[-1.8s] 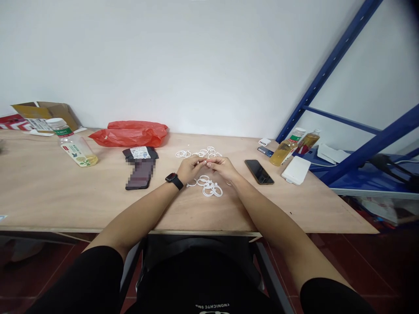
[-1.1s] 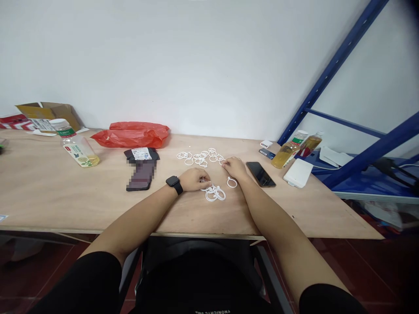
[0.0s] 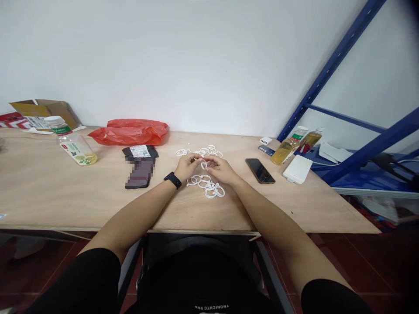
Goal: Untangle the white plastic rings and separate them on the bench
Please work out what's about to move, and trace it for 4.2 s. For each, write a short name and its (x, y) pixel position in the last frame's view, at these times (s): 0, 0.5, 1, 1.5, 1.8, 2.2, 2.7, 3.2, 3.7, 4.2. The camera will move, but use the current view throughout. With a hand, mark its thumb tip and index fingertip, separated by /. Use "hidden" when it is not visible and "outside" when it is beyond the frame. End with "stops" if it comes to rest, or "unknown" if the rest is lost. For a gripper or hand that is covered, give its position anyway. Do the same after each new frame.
white plastic ring: (204, 165) (203, 168) (209, 181) (207, 180) (207, 180) (207, 180) (207, 180) (207, 180) (207, 180) hidden
white plastic ring: hidden (219, 160) (221, 159) (217, 158) (205, 161) (208, 161) (209, 163) (208, 161) (207, 163) (205, 170)
left hand: (203, 159)/(202, 160) (207, 171)/(205, 171) (213, 178)/(210, 178) (202, 156)/(202, 155) (205, 160)/(205, 161) (206, 166)/(207, 165) (206, 168)/(208, 167) (208, 166)/(207, 166) (208, 169)/(206, 167) (207, 172)/(208, 169)
right hand: (206, 168)/(202, 159) (217, 162)/(216, 153) (224, 162)/(221, 159) (219, 161)/(218, 162) (205, 169)/(205, 170) (210, 162)/(210, 162) (210, 163)/(210, 164) (210, 162)/(208, 162) (209, 163)/(206, 162) (215, 163)/(214, 155)

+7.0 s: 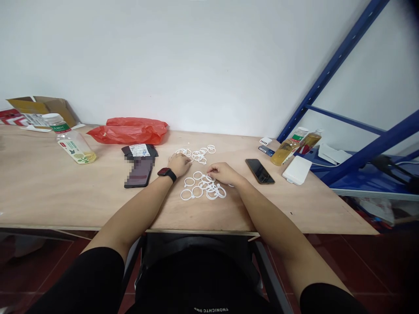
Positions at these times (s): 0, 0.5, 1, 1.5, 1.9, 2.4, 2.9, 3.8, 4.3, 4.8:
white plastic ring: (190, 158) (203, 158) (206, 165) (206, 166) (205, 163) (211, 177) (211, 177) hidden hidden hidden
white plastic ring: hidden hidden hidden hidden hidden (201, 161) (200, 159) (209, 162) stops
left hand: (191, 162)/(190, 161) (202, 162)/(202, 162) (207, 161)/(206, 159) (209, 166)/(205, 166) (205, 164)/(205, 162) (201, 166)/(200, 164) (199, 161)/(199, 161) (208, 162)/(207, 165) (209, 165)/(209, 165) (202, 158)/(202, 159)
right hand: (209, 174)/(207, 174) (210, 160)/(208, 158) (208, 163)/(209, 162) (207, 166)/(209, 167) (208, 164)/(208, 165) (213, 168)/(213, 169) (211, 168)/(210, 168) (210, 163)/(207, 159) (211, 162)/(206, 161) (213, 162)/(211, 162)

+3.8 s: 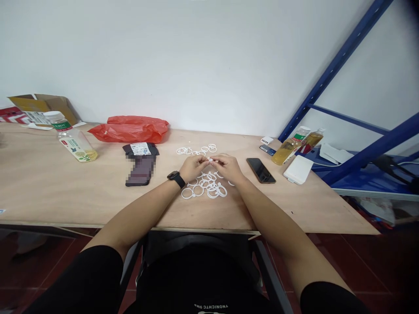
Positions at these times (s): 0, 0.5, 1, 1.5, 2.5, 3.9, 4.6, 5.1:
white plastic ring: (210, 160) (209, 161) (210, 161) (210, 173) (208, 176) hidden hidden hidden
tangled white plastic rings: hidden hidden hidden (197, 157) (188, 153) (194, 159) (202, 161) (192, 157)
left hand: (209, 161)/(208, 163) (210, 164)/(210, 164) (203, 157)/(203, 158) (196, 162)/(194, 162) (186, 150)/(185, 151) (193, 156)/(193, 158) (199, 160)/(200, 156) (189, 149)/(187, 149)
right hand: (211, 162)/(208, 158) (212, 161)/(207, 160) (215, 161)/(212, 160) (212, 168)/(212, 172) (211, 165)/(208, 160) (210, 167)/(207, 162) (208, 161)/(204, 157) (209, 162)/(206, 158)

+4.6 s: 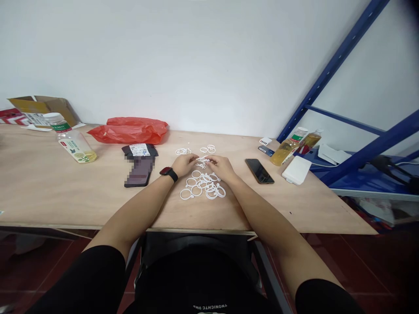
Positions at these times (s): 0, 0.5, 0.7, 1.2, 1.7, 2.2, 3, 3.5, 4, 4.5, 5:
tangled white plastic rings: (201, 162) (191, 158) (188, 154) (187, 152) (187, 152) (187, 152) (187, 152) (187, 152) (188, 153) (203, 157) (189, 157)
white plastic ring: hidden (206, 160) (207, 157) (207, 160) (208, 162) (209, 161) (207, 161) (206, 159) (211, 174) hidden hidden
left hand: (198, 161)/(199, 157) (188, 150)/(186, 150) (184, 150)/(182, 148) (210, 167)/(210, 156) (207, 166)/(213, 153) (210, 166)/(213, 153) (209, 166)/(212, 158) (200, 159)/(203, 154) (195, 159)/(192, 159) (199, 161)/(201, 155) (190, 149)/(187, 152)
right hand: (206, 162)/(203, 158) (208, 163)/(205, 159) (209, 160)/(208, 157) (204, 161)/(204, 160) (207, 161)/(206, 160) (207, 159)/(208, 161) (208, 161)/(206, 159) (211, 159)/(208, 158) (210, 171)/(213, 172) (209, 164)/(206, 155) (207, 167)/(204, 159)

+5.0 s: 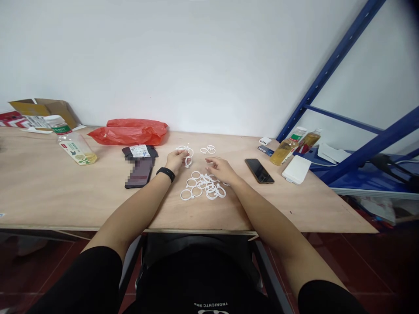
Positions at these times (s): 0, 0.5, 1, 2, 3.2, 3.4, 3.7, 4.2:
tangled white plastic rings: (189, 158) (196, 161) (195, 159) (186, 155) hidden hidden hidden hidden
white plastic ring: hidden hidden hidden (209, 156) (206, 164) stops
left hand: (190, 150)/(187, 152) (198, 152)/(197, 155) (198, 151)/(195, 154) (184, 156)/(185, 154) (206, 161)/(206, 159) stops
right hand: (207, 167)/(204, 159) (199, 172)/(197, 164) (201, 167)/(198, 165) (209, 157)/(211, 162) (207, 161)/(207, 159) stops

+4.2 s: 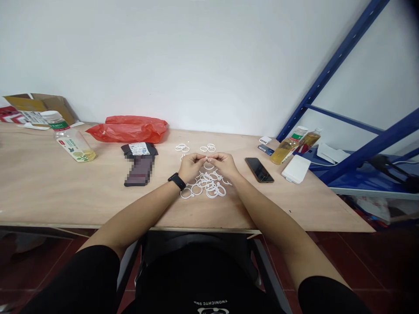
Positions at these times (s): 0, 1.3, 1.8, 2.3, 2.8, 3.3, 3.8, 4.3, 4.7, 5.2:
white plastic ring: (208, 163) (216, 176) (216, 176) (216, 176) hidden hidden hidden hidden hidden hidden
white plastic ring: (183, 158) (190, 155) (209, 159) (207, 163) (206, 164) (205, 176) (205, 177) hidden hidden hidden
white plastic ring: hidden hidden (185, 149) (185, 149) (185, 149) (185, 149) (187, 153) (204, 156) (210, 163) (208, 162)
left hand: (207, 158)/(206, 158) (188, 155)/(192, 151) (207, 159)/(210, 157) (209, 162)/(206, 163) (208, 162)/(207, 163) (191, 158)/(190, 151) (189, 157)/(192, 156) (202, 155)/(202, 153) (210, 166)/(207, 163) (208, 163)/(205, 161)
right hand: (207, 158)/(208, 159) (209, 164)/(208, 164) (209, 160)/(208, 157) (208, 162)/(207, 162) (208, 162)/(207, 163) (206, 177)/(205, 177) (204, 175)/(204, 172) (210, 161)/(208, 156) stops

